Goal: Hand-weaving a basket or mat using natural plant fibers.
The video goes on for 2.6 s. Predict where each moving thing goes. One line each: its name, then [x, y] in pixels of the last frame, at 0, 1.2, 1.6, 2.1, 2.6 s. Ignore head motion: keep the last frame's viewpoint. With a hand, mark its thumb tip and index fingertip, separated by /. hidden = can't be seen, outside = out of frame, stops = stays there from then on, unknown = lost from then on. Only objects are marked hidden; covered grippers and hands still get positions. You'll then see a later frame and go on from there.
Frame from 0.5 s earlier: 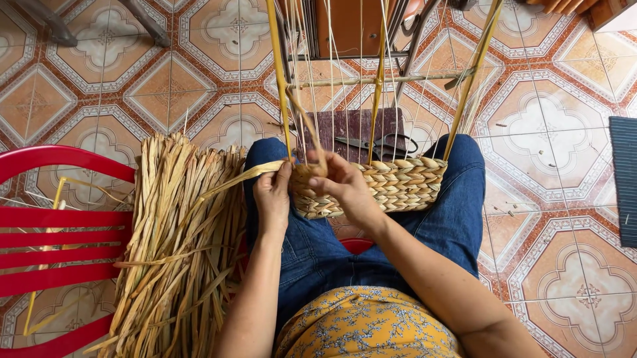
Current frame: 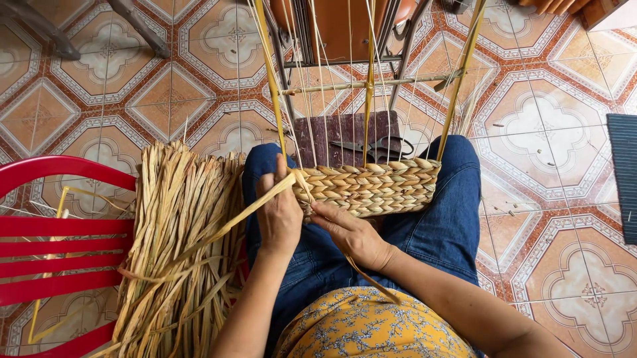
long dried fiber strand: [231, 224] [392, 166] [389, 156] [402, 175] [405, 177]
short brownish fiber strand: [350, 261] [318, 241] stops
left hand: [289, 177]/[278, 156] [298, 164]/[296, 165] [292, 167]/[293, 159] [299, 159]/[308, 162] [305, 152]/[307, 152]
right hand: [330, 229]/[316, 216] [368, 162]/[357, 146] [305, 139]/[302, 137] [327, 163]/[328, 152] [322, 183]/[332, 179]

